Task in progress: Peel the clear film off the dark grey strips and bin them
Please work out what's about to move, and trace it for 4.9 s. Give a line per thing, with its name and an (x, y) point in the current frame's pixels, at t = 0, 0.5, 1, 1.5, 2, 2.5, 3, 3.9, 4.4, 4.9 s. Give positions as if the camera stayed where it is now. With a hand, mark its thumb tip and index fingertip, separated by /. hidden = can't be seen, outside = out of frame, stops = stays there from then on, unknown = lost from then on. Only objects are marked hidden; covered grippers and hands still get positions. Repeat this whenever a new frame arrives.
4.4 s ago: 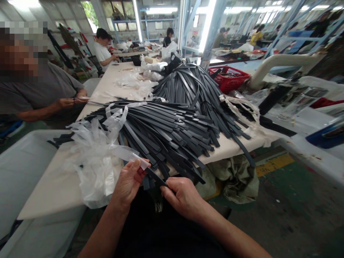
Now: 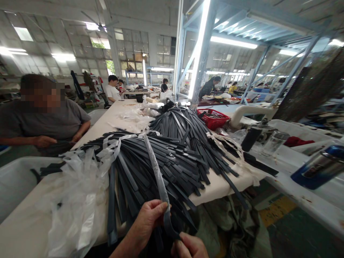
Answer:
dark grey strip: (167, 215) (168, 209) (165, 213) (164, 208) (162, 208) (158, 214) (156, 212) (157, 210) (154, 214) (154, 206)
clear film sleeve: (156, 168) (157, 178) (153, 179) (160, 178) (151, 185) (149, 192) (146, 188) (154, 202) (151, 207) (165, 222)
left hand: (169, 203)/(170, 210) (176, 225)/(182, 224) (159, 190)/(161, 189) (165, 205)/(171, 207) (158, 191)/(160, 191) (151, 192)/(153, 192) (147, 189)/(149, 190) (151, 200)/(155, 200) (147, 199)/(149, 199) (160, 205)/(159, 203)

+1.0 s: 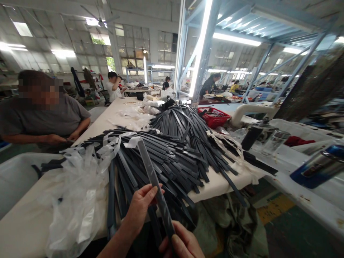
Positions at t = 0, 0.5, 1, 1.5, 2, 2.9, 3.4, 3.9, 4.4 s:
dark grey strip: (164, 209) (163, 204) (160, 204) (156, 210) (154, 208) (156, 206) (152, 210) (153, 202) (152, 190)
clear film sleeve: (152, 176) (159, 174) (150, 181) (148, 188) (145, 184) (152, 198) (150, 203) (163, 217) (166, 217)
left hand: (158, 186)/(160, 186) (164, 201)/(170, 204) (157, 187)/(159, 187) (150, 188)/(152, 188) (146, 186)/(148, 186) (150, 196)/(154, 196) (146, 195)/(148, 195) (158, 201)/(157, 199) (160, 202)/(160, 203)
right hand: (172, 234)/(159, 231) (162, 210)/(157, 222) (161, 212)/(158, 220) (157, 212)/(154, 224) (154, 210)/(152, 223) (154, 204)/(153, 216) (152, 208)/(152, 221) (149, 189)/(144, 197) (143, 172)/(139, 180)

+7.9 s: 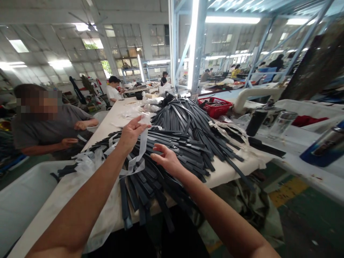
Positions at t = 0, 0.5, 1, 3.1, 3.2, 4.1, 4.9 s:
clear film sleeve: (143, 142) (150, 151) (152, 161) (164, 174) (164, 174) (154, 177) (149, 180)
dark grey strip: hidden hidden hidden (213, 249) (212, 250) (183, 189) (183, 209)
left hand: (149, 125)/(145, 117) (153, 152)/(153, 151) (157, 182)/(157, 178) (171, 192)/(171, 194) (172, 193)/(172, 195) (159, 185)/(160, 186) (159, 185)/(158, 187)
right hand: (150, 156)/(153, 146) (149, 138)/(148, 143) (145, 143)/(146, 148) unknown

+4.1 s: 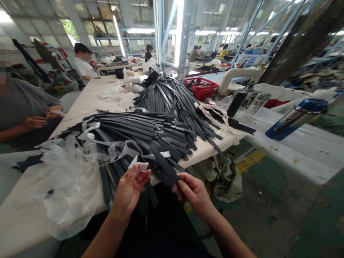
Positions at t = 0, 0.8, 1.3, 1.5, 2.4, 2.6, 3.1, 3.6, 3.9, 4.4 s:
clear film sleeve: (134, 159) (130, 162) (138, 151) (135, 151) (126, 88) outside (141, 129) (142, 135) (146, 140) (147, 145)
dark grey strip: (166, 168) (165, 185) (164, 191) (167, 198) (150, 146) (144, 128) (157, 172) (159, 180) (161, 180) (162, 184)
left hand: (140, 167)/(142, 167) (140, 166)/(141, 168) (159, 183)/(158, 183) (153, 179)/(153, 179) (136, 106)/(136, 103) (134, 99)/(133, 100) (149, 145)/(148, 149) (154, 164)/(155, 165) (159, 171)/(160, 173) (161, 176)/(163, 178)
right hand: (175, 181)/(170, 181) (176, 198)/(173, 200) (170, 199)/(169, 203) (172, 215)/(170, 214) (158, 175)/(149, 175) (157, 167)/(148, 169) (163, 187)/(164, 199) (166, 195)/(163, 207) (166, 194)/(162, 203) (171, 198)/(166, 207)

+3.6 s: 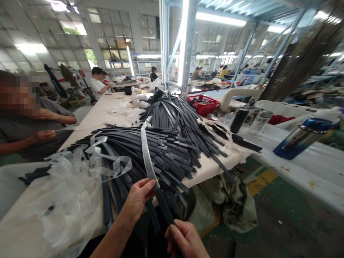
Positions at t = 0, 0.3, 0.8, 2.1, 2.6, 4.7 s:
clear film sleeve: (146, 152) (149, 157) (150, 162) (176, 216) (175, 221) hidden
dark grey strip: (161, 201) (163, 201) (165, 205) (184, 225) (175, 221) hidden
left hand: (156, 182)/(157, 183) (161, 191)/(163, 192) (164, 196)/(165, 198) (161, 173)/(162, 168) (164, 196)/(167, 193) outside
right hand: (168, 219)/(165, 234) (168, 219)/(164, 229) (173, 223)/(168, 234) (241, 243)/(226, 233) (190, 169)/(180, 169) unknown

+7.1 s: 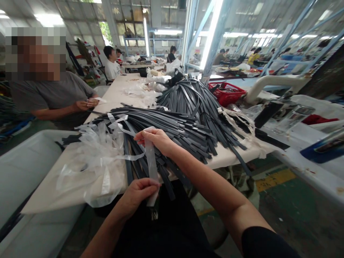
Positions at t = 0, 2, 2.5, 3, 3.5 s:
clear film sleeve: (151, 163) hidden (172, 158) (169, 159) (163, 163)
dark grey strip: hidden (237, 158) (210, 202) (207, 207) (205, 182)
right hand: (140, 132)/(137, 137) (241, 161)/(237, 171) (213, 235)/(226, 250) unknown

